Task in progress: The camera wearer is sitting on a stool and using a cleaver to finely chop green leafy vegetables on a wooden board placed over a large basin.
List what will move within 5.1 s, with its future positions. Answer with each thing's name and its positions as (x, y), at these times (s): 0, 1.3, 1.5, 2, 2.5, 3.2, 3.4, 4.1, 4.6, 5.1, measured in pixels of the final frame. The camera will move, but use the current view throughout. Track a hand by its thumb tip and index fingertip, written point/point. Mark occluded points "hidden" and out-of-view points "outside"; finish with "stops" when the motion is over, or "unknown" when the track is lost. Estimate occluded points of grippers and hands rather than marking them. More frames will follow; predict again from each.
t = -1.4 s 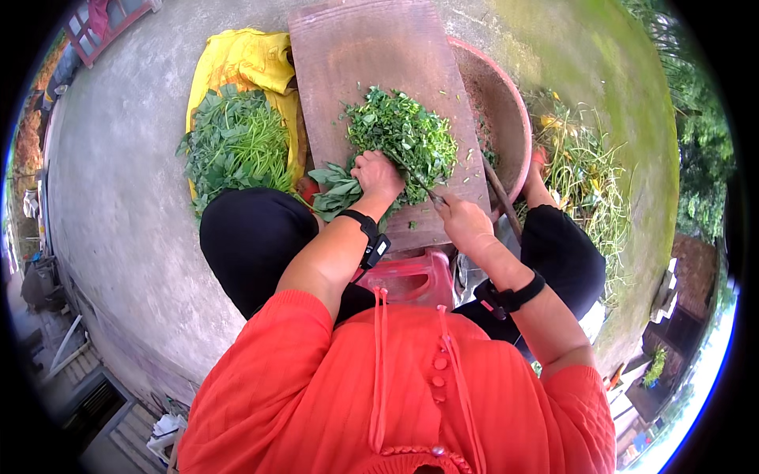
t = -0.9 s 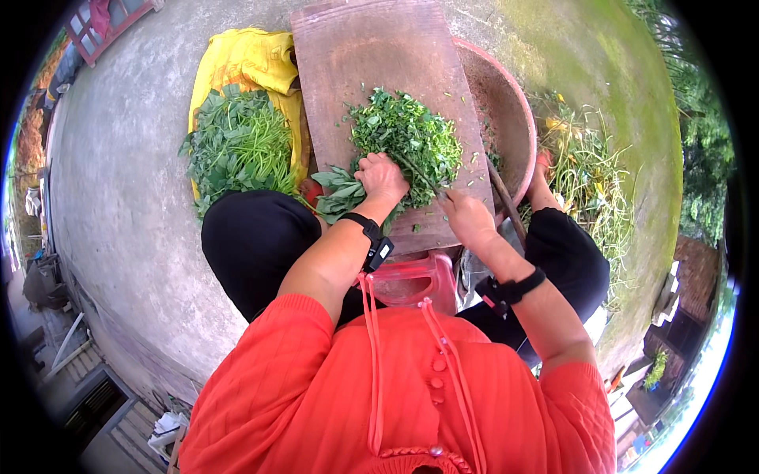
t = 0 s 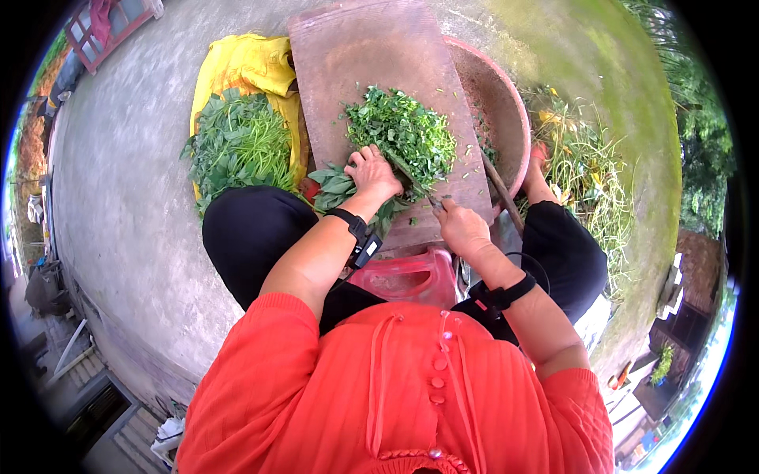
steel cleaver: (414, 180) (399, 160) (409, 183) (398, 169) (401, 181) (394, 164) (393, 168) (391, 161) (420, 144) (413, 175)
left hand: (394, 179)/(373, 155) (397, 181)/(373, 163) (394, 181)/(366, 165) (391, 183)/(366, 164) (388, 182)/(365, 163) (388, 178)/(370, 163) (385, 184)/(367, 166) (396, 188)/(373, 164) (371, 177)/(361, 146) (412, 192)/(359, 156)
right hand: (438, 213)/(445, 208) (423, 184)/(429, 186) (430, 210)/(437, 210) (420, 196)/(427, 195) (423, 212)/(428, 207) (409, 189)/(417, 191) (410, 198)/(416, 198) (409, 187)/(411, 187) (443, 168)/(442, 173) (432, 206)/(432, 204)

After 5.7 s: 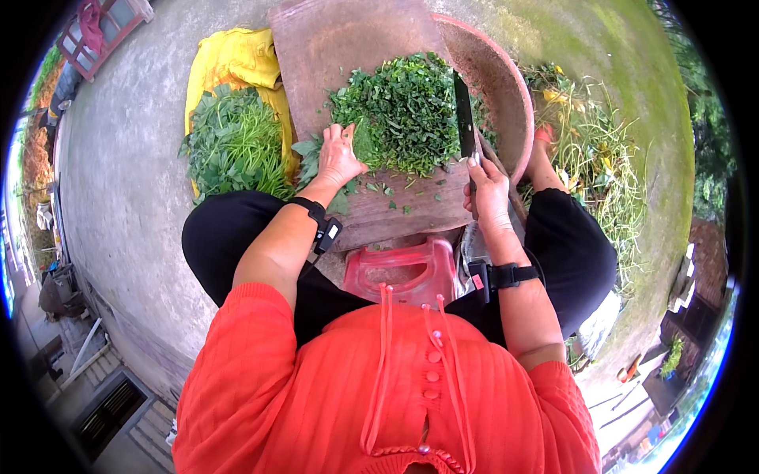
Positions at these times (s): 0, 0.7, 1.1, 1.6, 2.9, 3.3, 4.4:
steel cleaver: (465, 118) (419, 145) (423, 153) (412, 165) (408, 171) (396, 149) (393, 154)
bunch of leafy greens: (328, 156) (364, 136) (363, 169) (358, 173) (356, 178) stops
left hand: (367, 168)/(350, 123) (384, 153)/(369, 113) (397, 174)/(377, 120) (390, 158)/(377, 141) (391, 166)/(373, 144) stops
right hand: (470, 161)/(466, 162) (435, 180)/(435, 185) (440, 189)/(441, 185) (436, 188)/(440, 181) (436, 200)/(443, 198) (424, 173)/(428, 173) (415, 175)/(421, 172)

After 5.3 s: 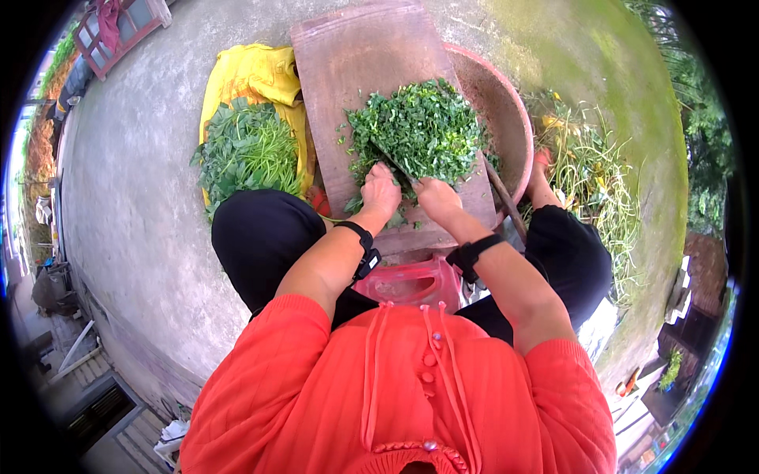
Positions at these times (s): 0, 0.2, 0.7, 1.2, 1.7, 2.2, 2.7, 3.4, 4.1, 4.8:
steel cleaver: (394, 162) (406, 190) (400, 185) (398, 176) (402, 194) (402, 196) (397, 192) (396, 193) (394, 191) (392, 201)
left hand: (391, 182)/(382, 169) (389, 179)/(380, 168) (384, 177)/(376, 169) (388, 183)/(377, 166) (386, 182)/(376, 169) (383, 184)/(373, 165) (383, 185)/(371, 165) (379, 190)/(366, 166) (376, 187)/(367, 176) (371, 196)/(369, 190)
right hand: (417, 191)/(421, 191) (429, 220)/(434, 215) (420, 203)/(423, 203) (418, 205)/(423, 204) (422, 223)/(427, 221) (420, 226)/(426, 225) (415, 219)/(420, 217) (420, 221)/(423, 221) (421, 226)/(425, 225) (414, 228)/(417, 226)

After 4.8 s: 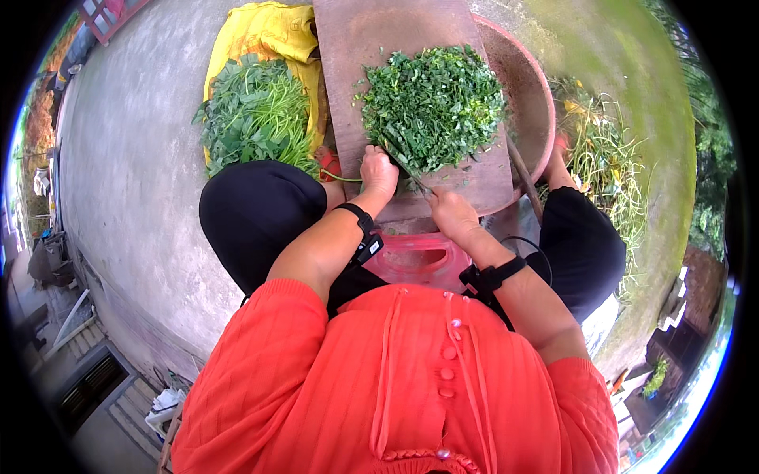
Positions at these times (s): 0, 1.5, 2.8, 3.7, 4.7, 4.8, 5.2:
steel cleaver: (408, 168) (480, 143) (472, 122) (453, 135) (405, 123) (413, 117) (473, 113)
left hand: (384, 163)/(382, 157) (399, 110)/(380, 107) (401, 133)/(380, 126) (415, 144)/(406, 97) (396, 138)/(390, 128) (391, 134)/(387, 123) (402, 107)/(409, 94)
right hand: (429, 197)/(431, 197) (495, 170)/(494, 172) (494, 161)/(490, 163) (479, 173)/(478, 169) (432, 142)/(440, 147) (438, 136)/(445, 145) (496, 149)/(487, 154)

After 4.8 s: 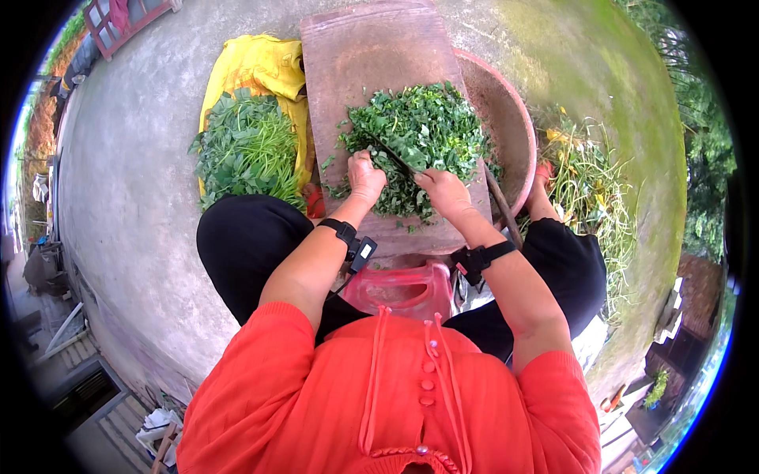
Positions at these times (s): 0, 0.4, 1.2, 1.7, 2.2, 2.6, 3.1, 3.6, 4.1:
steel cleaver: (394, 158) (451, 153) (413, 188) (406, 168) (403, 177) (405, 192) (401, 184) (386, 167) (383, 184)
left hand: (375, 172)/(371, 161) (385, 146)/(393, 133) (387, 176)/(377, 162) (388, 175)/(385, 164) (385, 175)/(383, 168) (383, 178)/(380, 169) (377, 183)/(377, 166) (373, 182)/(371, 170) (379, 186)/(377, 181)
right hand: (417, 176)/(425, 183) (473, 188)/(465, 193) (437, 222)/(440, 212) (428, 193)/(431, 192) (421, 201)/(425, 201) (422, 219)/(429, 217) (422, 212)/(425, 213) (403, 193)/(408, 197) (401, 211)/(407, 210)

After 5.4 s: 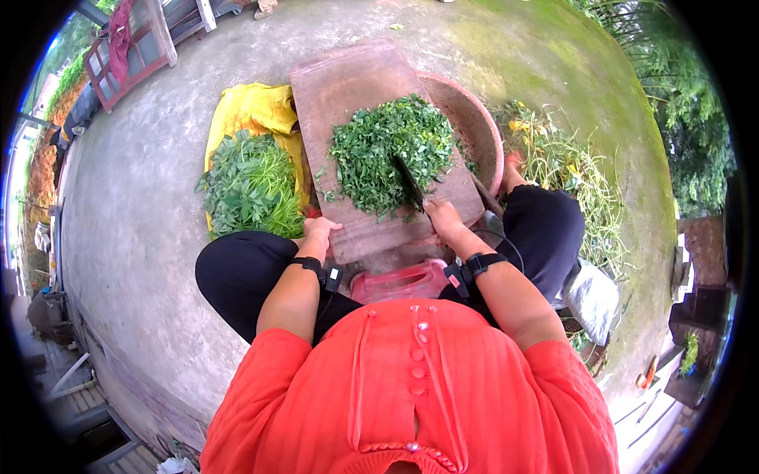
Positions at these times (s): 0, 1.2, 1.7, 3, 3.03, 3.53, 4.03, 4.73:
steel cleaver: (409, 182) (449, 179) (443, 162) (439, 180) (440, 178) (417, 180) (412, 183) (407, 180)
wooden cutting board: (379, 148) (363, 125) (365, 133) (393, 149) stops
left hand: (337, 224)/(331, 219) (333, 154)/(330, 139) (333, 197)/(342, 166) (344, 211)/(332, 205) (336, 195)/(324, 189) (241, 196)/(232, 197) (264, 166)/(255, 172) (252, 183)/(249, 189)
right hand: (425, 203)/(425, 209) (449, 197)/(448, 202) (444, 187)/(445, 192) (442, 202)/(442, 205) (445, 201)/(443, 204) (431, 213)/(432, 213) (423, 215)/(432, 210) (417, 211)/(426, 206)

